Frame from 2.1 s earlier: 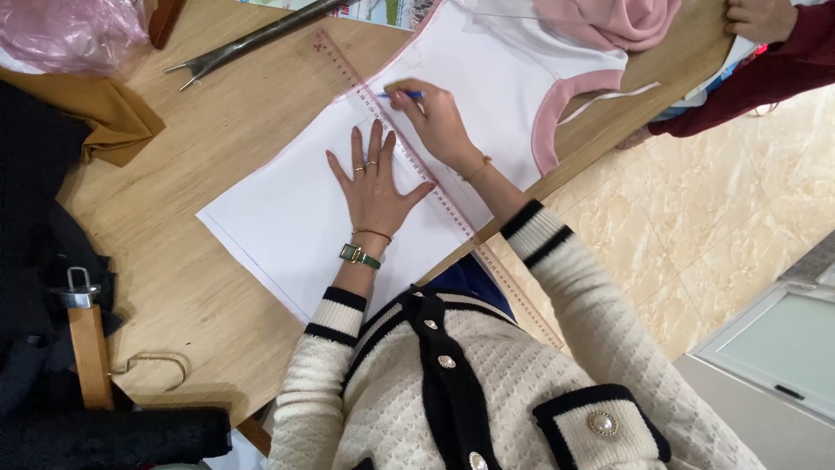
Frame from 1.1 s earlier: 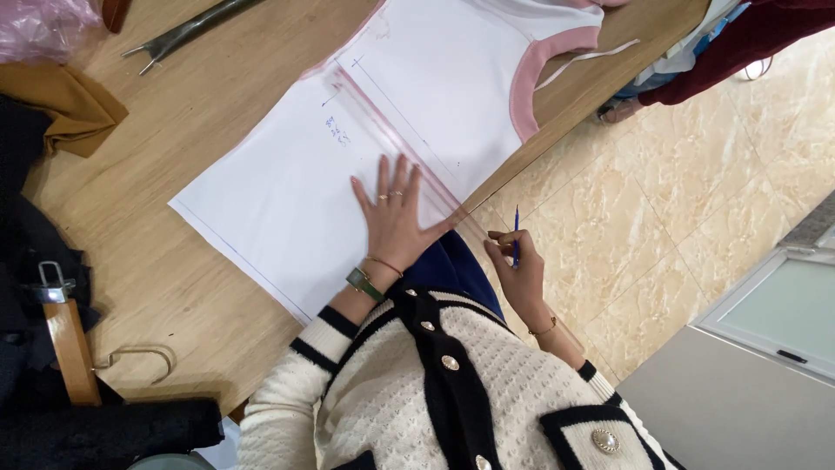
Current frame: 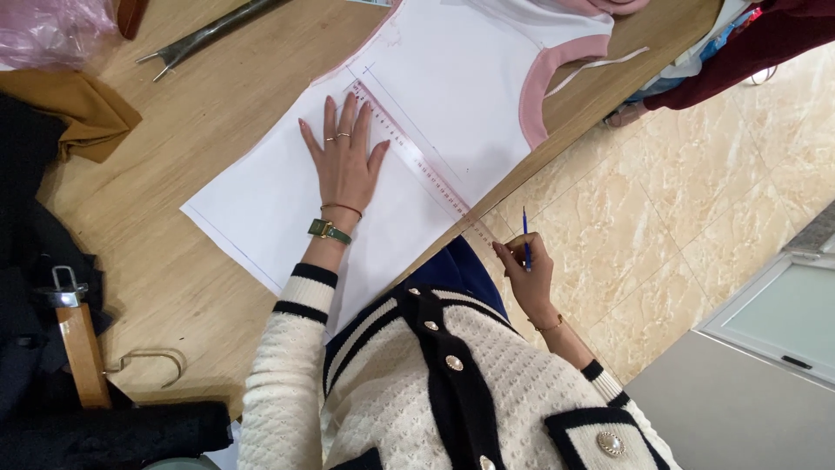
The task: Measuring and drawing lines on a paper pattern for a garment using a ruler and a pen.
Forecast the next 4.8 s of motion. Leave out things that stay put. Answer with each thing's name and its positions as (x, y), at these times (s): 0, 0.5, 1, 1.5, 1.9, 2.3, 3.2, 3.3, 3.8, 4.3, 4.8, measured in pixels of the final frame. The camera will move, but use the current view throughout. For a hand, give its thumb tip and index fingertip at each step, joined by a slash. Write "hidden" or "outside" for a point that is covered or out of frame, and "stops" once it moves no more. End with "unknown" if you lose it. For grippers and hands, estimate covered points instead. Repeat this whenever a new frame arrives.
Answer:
long clear pink ruler: (467, 217) (465, 218) (463, 216) (463, 216) (463, 214) (455, 214) (445, 206) (447, 205) (462, 223) (431, 233) (250, 233)
blue pen: (526, 239) (521, 238) (519, 234) (519, 233) (530, 227) (426, 108) (438, 72) (481, 123) (531, 261) (516, 278) (399, 245)
left hand: (388, 139)/(368, 105) (393, 140)/(367, 109) (393, 140)/(369, 108) (394, 140)/(368, 109) (396, 141)/(368, 109) (392, 147)/(365, 113) (390, 147)/(365, 114) (390, 144)/(366, 113) (392, 145)/(366, 114) (349, 191)/(319, 165) (336, 247)/(343, 227)
right hand: (496, 244)/(510, 249) (490, 244)/(504, 246) (489, 241)/(504, 242) (491, 240)/(505, 242) (517, 227)/(509, 219) (426, 109)/(417, 102) (425, 68)/(411, 63) (471, 116)/(456, 112) (526, 256)/(512, 257) (488, 274)/(497, 279) (391, 259)/(375, 249)

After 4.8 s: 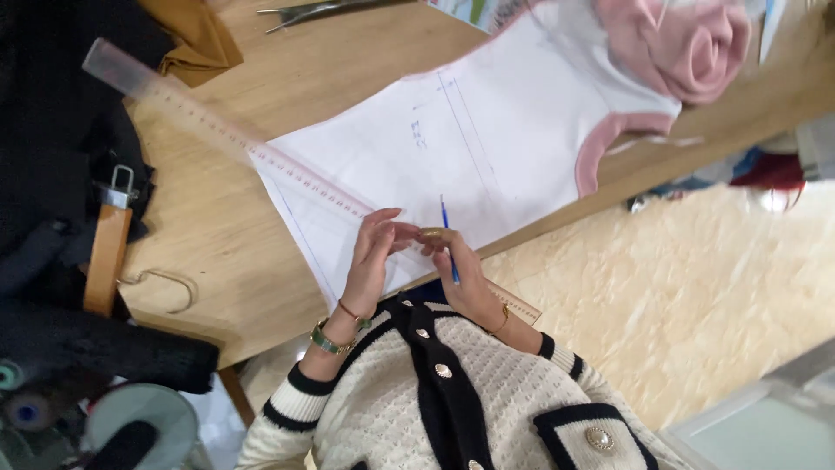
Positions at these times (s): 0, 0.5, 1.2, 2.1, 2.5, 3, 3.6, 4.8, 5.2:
long clear pink ruler: (320, 187) (276, 272) (368, 318) (356, 341) (360, 349) (355, 346) (353, 343) (357, 345) (360, 328)
blue pen: (449, 240) (550, 153) (480, 186) (417, 236) (397, 242) (396, 243) (397, 244) (276, 158) (422, 112)
left hand: (388, 225)/(398, 211) (217, 279)/(221, 267) (378, 339)/(385, 348) (356, 341)/(365, 354) (356, 342)/(361, 356) (355, 341)/(360, 355) (350, 338)/(355, 348) (352, 337)/(359, 352) (361, 337)/(367, 346)
right hand: (440, 250)/(424, 239) (547, 152)/(531, 148) (484, 173)/(464, 195) (409, 228)/(406, 249) (389, 232)/(386, 253) (392, 230)/(389, 249) (392, 231)/(389, 251) (267, 158)/(269, 167) (419, 104)/(408, 114)

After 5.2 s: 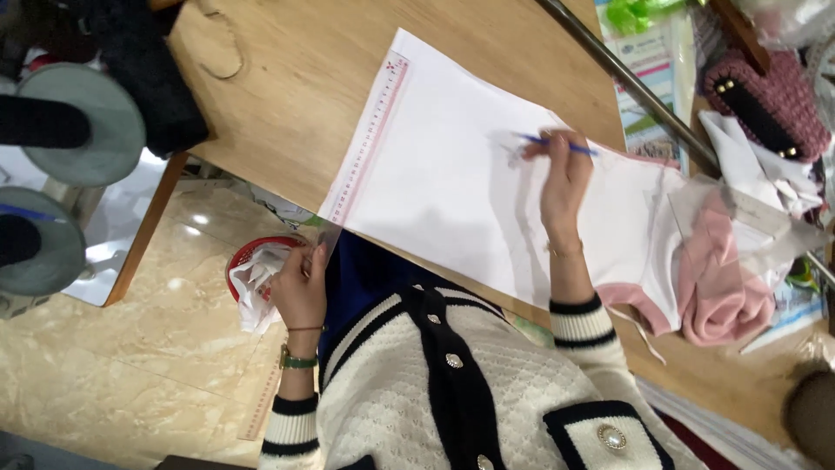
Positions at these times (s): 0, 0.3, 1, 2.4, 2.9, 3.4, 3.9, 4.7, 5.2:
long clear pink ruler: (327, 240) (391, 266) (407, 281) (486, 180) (481, 170) (484, 175) (488, 177) (480, 176) (478, 176)
blue pen: (557, 144) (583, 226) (554, 214) (655, 232) (631, 239) (626, 240) (631, 239) (469, 194) (468, 190)
left hand: (322, 248)/(318, 259) (377, 282)/(375, 293) (400, 285)/(398, 299) (433, 139)/(419, 135) (409, 126)/(396, 121) (421, 127)/(406, 124) (421, 131)/(404, 125) (403, 180)/(417, 157) (411, 199)/(417, 158)
right hand: (563, 136)/(546, 134) (594, 220)/(576, 219) (545, 203)/(524, 198) (654, 227)/(650, 218) (627, 229)/(620, 225) (618, 232)/(616, 223) (627, 233)/(622, 223) (468, 186)/(459, 186) (470, 184)/(462, 185)

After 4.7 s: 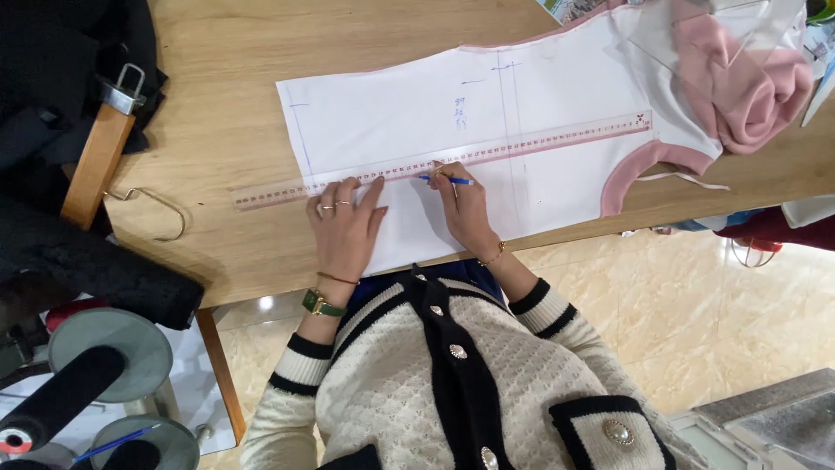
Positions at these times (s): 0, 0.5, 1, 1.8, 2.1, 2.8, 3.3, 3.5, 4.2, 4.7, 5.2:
long clear pink ruler: (444, 159) (442, 160) (442, 160) (449, 161) (466, 158) (528, 215) (500, 255) (460, 265) (455, 272) (457, 193) (449, 174)
blue pen: (445, 180) (442, 178) (443, 182) (536, 192) (580, 173) (631, 152) (534, 153) (531, 143) (563, 168) (598, 146) (598, 146)
left hand: (383, 207)/(380, 181) (400, 218)/(381, 181) (401, 218)/(382, 181) (444, 178)/(427, 156) (496, 165)/(461, 151) (514, 222)/(514, 196) (479, 277)/(472, 259) (451, 295)/(439, 280) (459, 280)/(445, 258) (465, 198)/(469, 174) (445, 184)/(454, 160)
right hand: (440, 174)/(432, 179) (440, 172)/(434, 177) (436, 174)/(431, 179) (532, 184)/(511, 175) (568, 171)/(557, 166) (616, 155)/(608, 144) (522, 161)/(516, 158) (525, 159)/(502, 143) (560, 180)/(533, 167) (590, 150)/(578, 142) (594, 146)/(580, 133)

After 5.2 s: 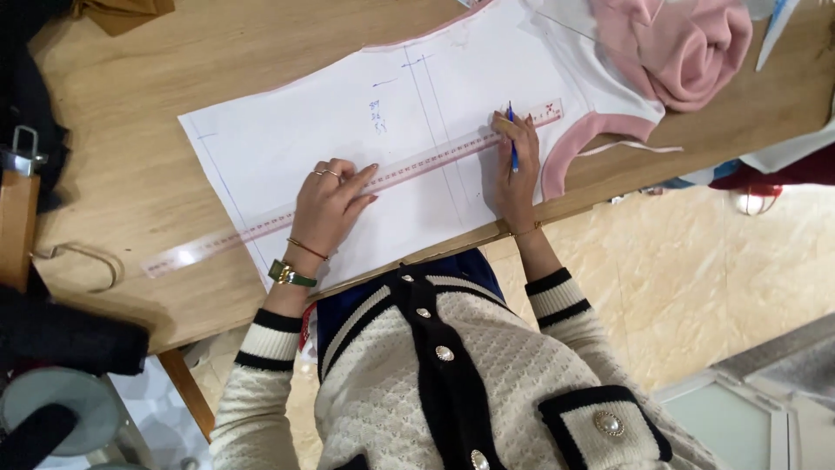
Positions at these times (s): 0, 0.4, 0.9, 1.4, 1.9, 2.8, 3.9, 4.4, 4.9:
long clear pink ruler: (356, 191) (370, 183) stops
blue pen: (511, 137) (515, 142) (510, 134) (507, 132) (505, 131) (499, 129) (592, 112) (614, 98) (616, 103)
left hand: (370, 196)/(374, 170) (390, 191)/(388, 163) (391, 186)/(390, 169) (395, 184)/(375, 171) (396, 184)/(375, 172) (283, 208)/(266, 202) (193, 253)/(154, 259) (181, 259)/(159, 259) (196, 251)/(170, 251)
right hand: (506, 138)/(492, 126) (511, 142)/(508, 132) (511, 129)/(501, 123) (507, 128)/(494, 119) (506, 127)/(494, 117) (502, 125)/(487, 117) (599, 108)/(589, 99) (618, 96)/(608, 83) (622, 100)/(606, 79)

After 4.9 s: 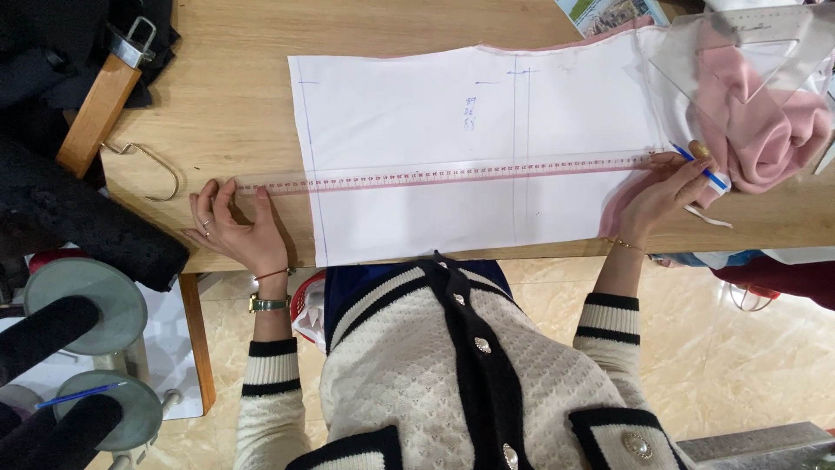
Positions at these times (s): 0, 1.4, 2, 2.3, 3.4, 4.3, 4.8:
blue pen: (698, 166) (567, 186) (554, 188) (509, 192) (450, 187) (438, 152) (430, 131)
left hand: (259, 190)/(237, 183) (465, 216)/(476, 186) (472, 223)/(476, 179) (452, 226)/(447, 191) (410, 220)/(402, 188) (407, 234)/(406, 186) (401, 232)/(404, 188)
right hand: (707, 164)/(693, 141) (569, 178)/(555, 180) (557, 185)/(542, 184) (508, 188)/(496, 191) (447, 184)/(441, 187) (434, 148)/(424, 149) (425, 126)/(417, 127)

